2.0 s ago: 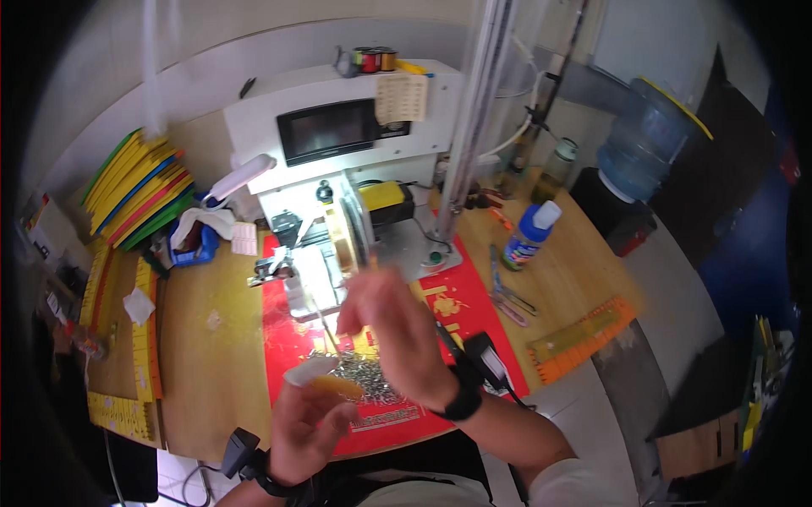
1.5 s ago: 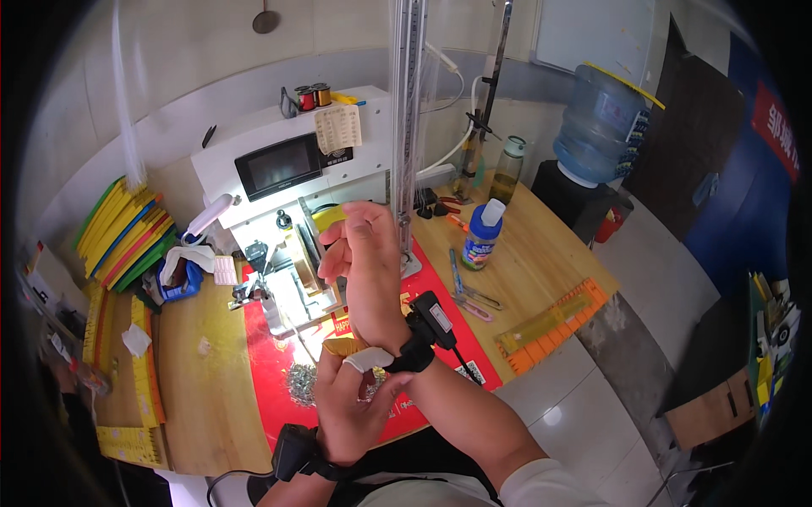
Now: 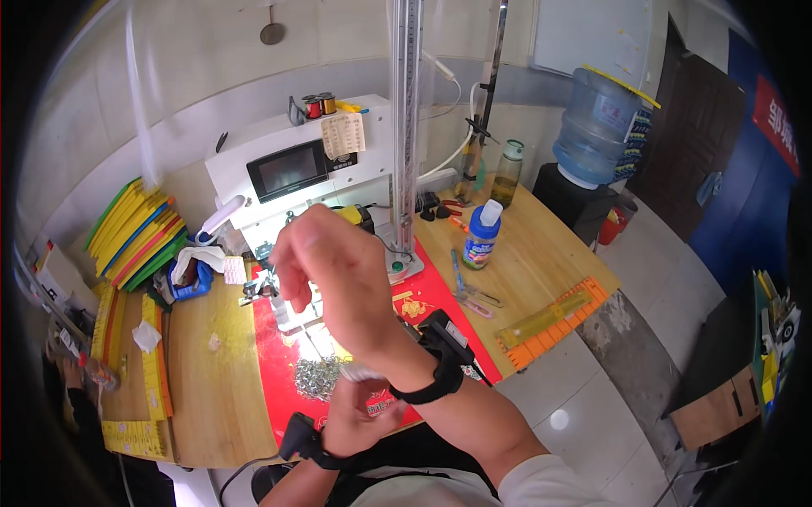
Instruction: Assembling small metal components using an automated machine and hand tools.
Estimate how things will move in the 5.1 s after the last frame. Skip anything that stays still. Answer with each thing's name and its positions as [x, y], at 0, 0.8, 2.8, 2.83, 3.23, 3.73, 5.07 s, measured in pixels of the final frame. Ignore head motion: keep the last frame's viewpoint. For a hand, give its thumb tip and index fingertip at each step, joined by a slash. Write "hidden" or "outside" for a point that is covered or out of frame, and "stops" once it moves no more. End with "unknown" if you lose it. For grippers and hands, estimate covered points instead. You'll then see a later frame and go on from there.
left hand: [408, 409]/[387, 368] [252, 303]/[237, 268] [201, 269]/[189, 229] [215, 272]/[196, 232] [221, 270]/[215, 238] [240, 308]/[235, 297] [259, 316]/[240, 292]
right hand: [294, 239]/[279, 270] [277, 387]/[282, 372] [272, 460]/[274, 450] [271, 463]/[275, 452] [273, 435]/[276, 432] outside [402, 329]/[402, 320]

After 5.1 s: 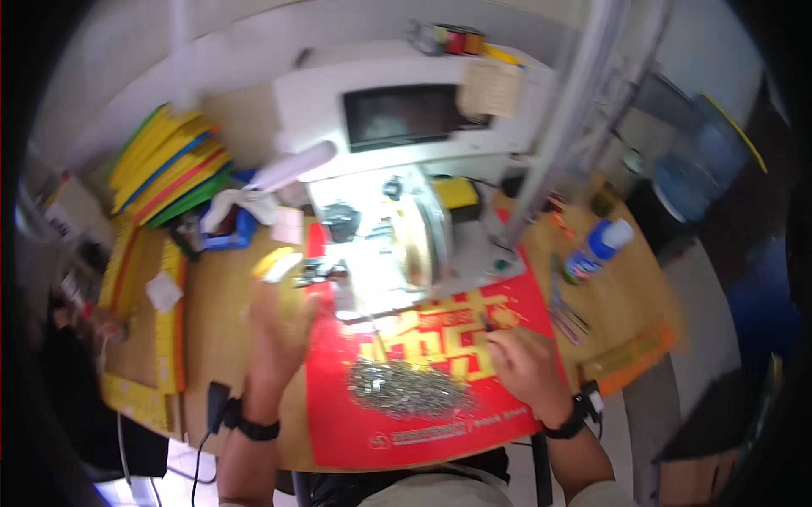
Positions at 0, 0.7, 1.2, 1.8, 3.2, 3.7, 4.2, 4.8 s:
left hand: [312, 305]/[289, 271] [544, 456]/[563, 425] [526, 470]/[526, 443] [256, 352]/[255, 320] [381, 366]/[384, 355] [378, 366]/[379, 355] [304, 245]/[303, 238] [332, 256]/[326, 245]
right hand: [491, 346]/[494, 337] [378, 378]/[373, 370] [388, 418]/[383, 409] [626, 331]/[627, 330] [430, 354]/[439, 348] [397, 376]/[401, 369] [361, 273]/[364, 272] [360, 254]/[359, 267]

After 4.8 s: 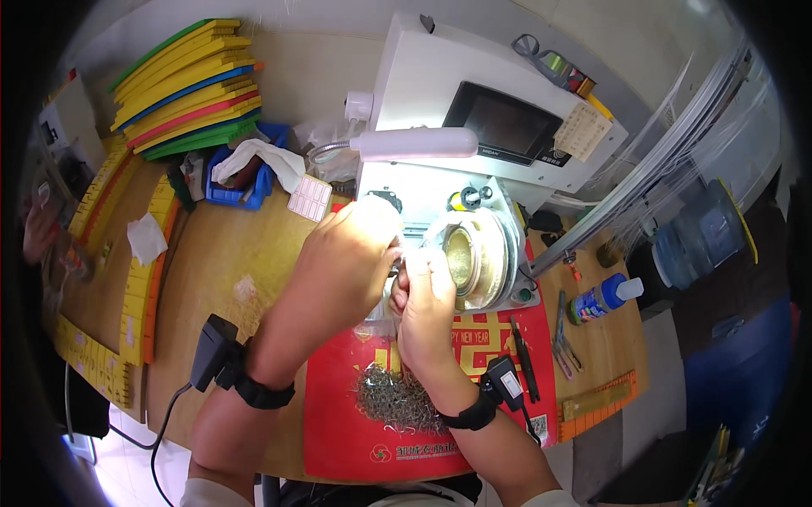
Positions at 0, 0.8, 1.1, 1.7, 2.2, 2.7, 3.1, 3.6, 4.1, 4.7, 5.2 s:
left hand: [393, 253]/[390, 239] [344, 303]/[328, 295] [347, 300]/[328, 291] [393, 311]/[378, 305] [324, 252]/[316, 265] [336, 269]/[336, 268] [346, 224]/[355, 211] [393, 243]/[398, 241] [353, 304]/[352, 299] [393, 249]/[392, 236] [382, 302]/[371, 303]
right hand: [416, 257]/[410, 269] [402, 260]/[398, 263] [406, 281]/[396, 288] [440, 368]/[446, 376] [438, 369]/[444, 379] [435, 370]/[437, 377] [403, 264]/[392, 260] [386, 247]/[377, 246] [394, 267]/[382, 268] [385, 247]/[385, 247] [411, 290]/[394, 289]

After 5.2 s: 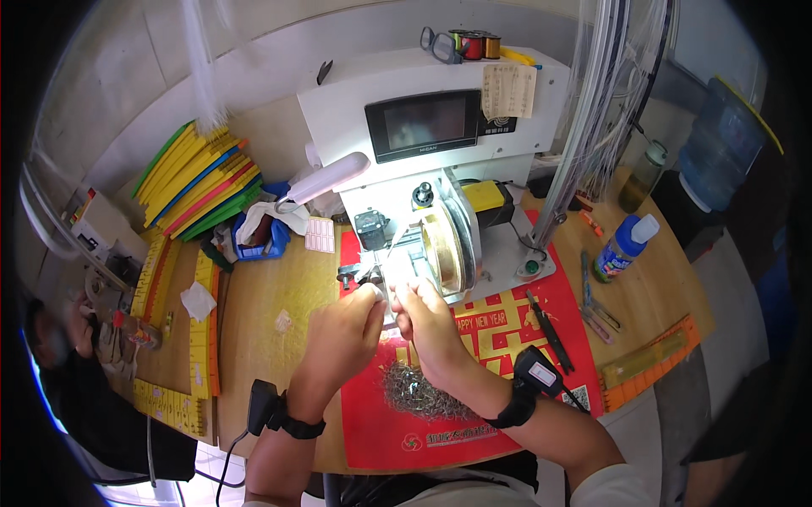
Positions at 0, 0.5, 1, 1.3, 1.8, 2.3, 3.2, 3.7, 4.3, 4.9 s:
black thread snips: [551, 333] [551, 333] [551, 333] [551, 333] [551, 333] [551, 333] [549, 330] [551, 340] [574, 362] [493, 427]
left hand: [380, 306]/[372, 309] [374, 300]/[362, 307] [373, 303]/[361, 308] [372, 302]/[360, 306] [369, 303]/[356, 308] [363, 301]/[358, 303] [358, 268]/[345, 270] [352, 274]/[358, 261] [358, 274]/[356, 269] [362, 267]/[361, 266]
right hand: [401, 290]/[391, 293] [427, 349]/[410, 336] [430, 330]/[417, 315] [428, 331]/[415, 312] [473, 345]/[466, 329] [552, 342]/[546, 349] [558, 341]/[549, 351] [556, 367]/[568, 351] [584, 373]/[600, 358] [479, 436]/[480, 410]

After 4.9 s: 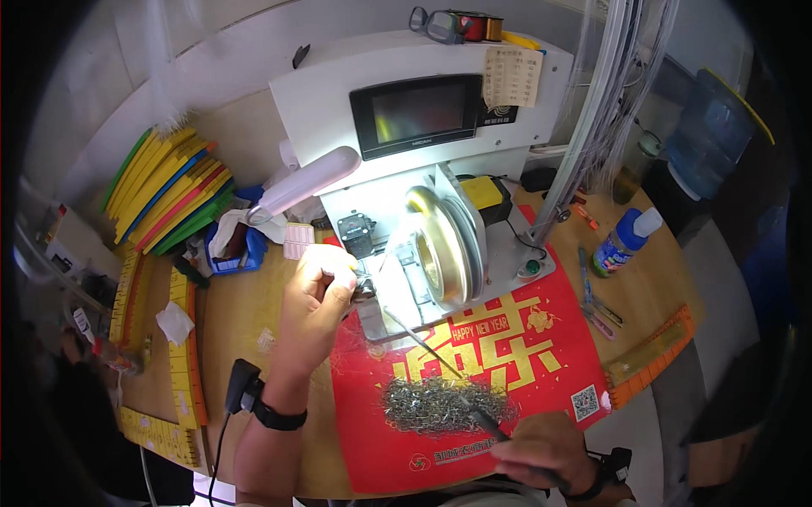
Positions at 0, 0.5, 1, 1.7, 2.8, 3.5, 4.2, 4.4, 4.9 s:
black thread snips: [514, 447] [412, 376] [396, 336] [459, 395] [502, 381] [516, 374] [523, 362] stops
white cloth: [247, 222] [247, 222] [247, 222] [247, 222] [247, 222] [247, 222] [247, 222] [242, 233] [224, 245]
left hand: [351, 281]/[350, 279] [346, 279]/[347, 279] [343, 279]/[346, 277] [339, 277]/[343, 266] [337, 266]/[337, 256] [277, 240]/[277, 246] [221, 228]/[218, 216] [216, 222]/[219, 212] [221, 235]/[216, 225]
right hand: [497, 456]/[500, 433] [409, 414]/[397, 377] [396, 377]/[388, 342] [461, 429]/[445, 401] [497, 409]/[490, 387] [504, 400]/[505, 378] [536, 397]/[542, 366] [535, 398]/[541, 368] [539, 389]/[540, 364]

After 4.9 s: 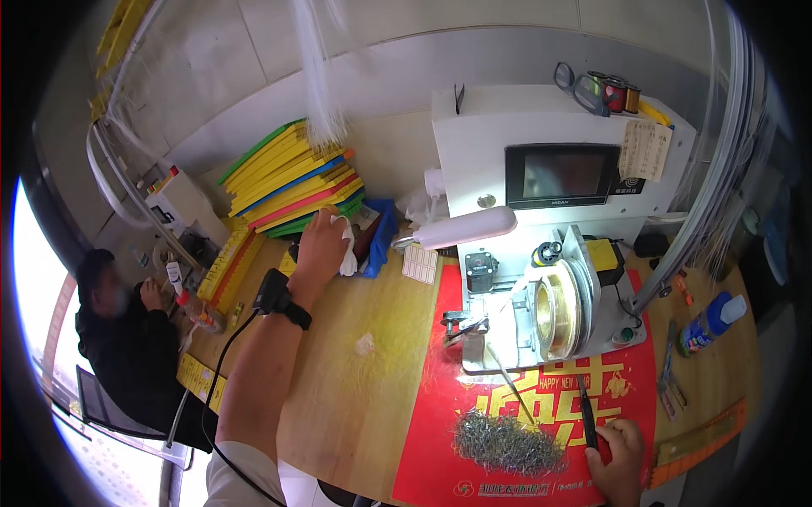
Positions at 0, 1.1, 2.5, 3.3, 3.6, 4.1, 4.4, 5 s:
white cloth: [345, 247] [346, 243] [335, 240] [316, 239] stops
pink and white label sheet: [420, 262] [420, 262] [420, 262] [420, 262] [421, 270] [385, 242] [364, 227] [364, 227]
left hand: [344, 237]/[341, 228] [340, 244]/[339, 234] [325, 228]/[325, 227] [386, 264]/[385, 257] [409, 265]/[408, 249] [352, 231]/[348, 220] [334, 241]/[323, 226] [297, 305]/[274, 286]

